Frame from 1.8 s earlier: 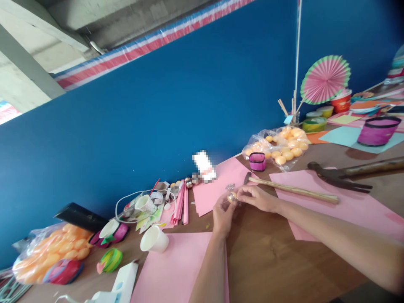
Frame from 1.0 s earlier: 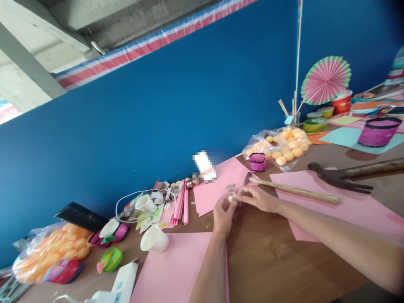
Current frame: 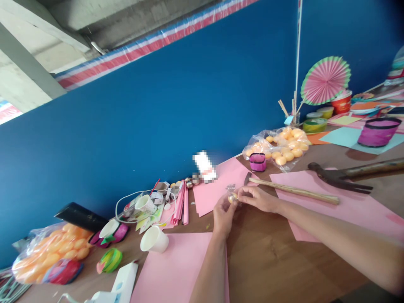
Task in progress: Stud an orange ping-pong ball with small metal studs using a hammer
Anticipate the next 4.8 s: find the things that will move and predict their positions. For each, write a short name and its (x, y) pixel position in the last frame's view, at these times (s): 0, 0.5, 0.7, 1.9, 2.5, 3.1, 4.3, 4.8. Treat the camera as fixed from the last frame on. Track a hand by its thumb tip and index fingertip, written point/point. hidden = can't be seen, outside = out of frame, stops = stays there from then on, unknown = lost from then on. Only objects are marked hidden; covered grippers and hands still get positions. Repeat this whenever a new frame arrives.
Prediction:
right hand: (239, 198)/(241, 201) (239, 198)/(241, 201) (239, 198)/(241, 201) (238, 197)/(241, 201) (238, 197)/(240, 201) (238, 198)/(239, 201) (239, 199)/(241, 201) (239, 200)/(234, 195)

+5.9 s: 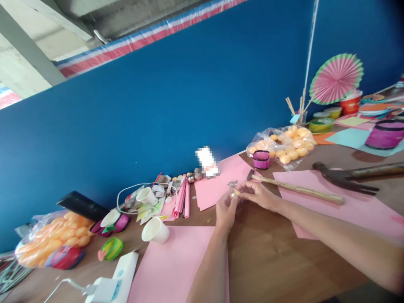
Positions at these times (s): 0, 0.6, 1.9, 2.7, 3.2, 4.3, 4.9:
orange ping-pong ball with metal studs: (235, 194) (234, 193) (226, 193) stops
small hammer with light wooden handle: (294, 188) (294, 188) (273, 178) (272, 183) (273, 182) (278, 179) (290, 179)
left hand: (238, 195)/(238, 187) (238, 197)/(233, 189) (232, 194)/(226, 186) (234, 196)/(228, 186) (236, 197)/(229, 188) (231, 194)/(225, 188) (229, 193)/(225, 189)
right hand: (239, 196)/(237, 192) (240, 194)/(236, 191) (252, 182)/(239, 177) (248, 187)/(235, 182) (250, 184)/(238, 179) (253, 177)/(245, 174) (260, 176)/(254, 174)

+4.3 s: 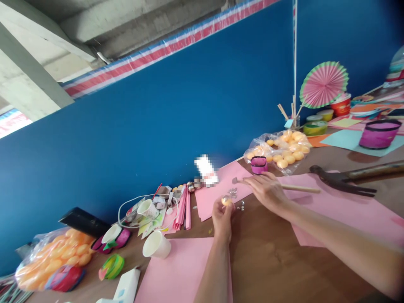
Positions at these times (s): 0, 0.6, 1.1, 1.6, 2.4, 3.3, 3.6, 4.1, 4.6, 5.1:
small hammer with light wooden handle: (275, 186) (289, 185) (288, 190) stops
left hand: (231, 202)/(225, 197) (230, 202)/(225, 197) (231, 202)/(226, 197) (232, 202)/(227, 197) (234, 203)/(229, 195) (240, 206)/(233, 196) stops
right hand: (251, 184)/(243, 181) (259, 182)/(254, 180) (244, 197)/(239, 198) (248, 198)/(246, 200) (241, 198)/(240, 200) (239, 202)/(240, 204) stops

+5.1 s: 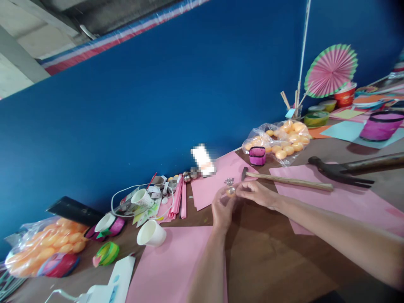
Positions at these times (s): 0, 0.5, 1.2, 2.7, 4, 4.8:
left hand: (237, 196)/(230, 187) (237, 196)/(230, 188) (237, 196)/(230, 187) (236, 197)/(230, 187) (226, 192)/(231, 186) (230, 193)/(229, 187)
right hand: (236, 193)/(238, 196) (236, 194)/(238, 196) (236, 194)/(237, 196) (235, 192)/(235, 189) (235, 195)/(229, 186) (238, 193)/(231, 184)

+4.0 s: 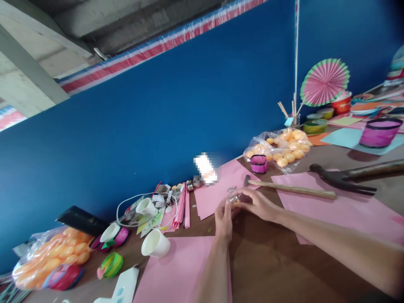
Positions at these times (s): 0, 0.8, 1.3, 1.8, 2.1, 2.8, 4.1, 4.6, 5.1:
orange ping-pong ball with metal studs: (234, 200) (232, 201) (221, 199) (222, 200) (223, 200) stops
small hammer with light wooden handle: (288, 189) (288, 189) (289, 189) (272, 185) (268, 189) (267, 192) (267, 191) (269, 189) (272, 187)
left hand: (229, 201)/(233, 194) (232, 201)/(232, 195) (218, 200)/(217, 195) (218, 199)/(220, 198) (222, 200)/(221, 195) (221, 200)/(222, 195) stops
right hand: (238, 204)/(232, 195) (241, 201)/(234, 193) (263, 183)/(256, 180) (252, 184)/(241, 178) (248, 191)/(237, 185) (247, 193)/(235, 187) (247, 193)/(236, 187) (248, 190)/(238, 185) (250, 187)/(241, 182)

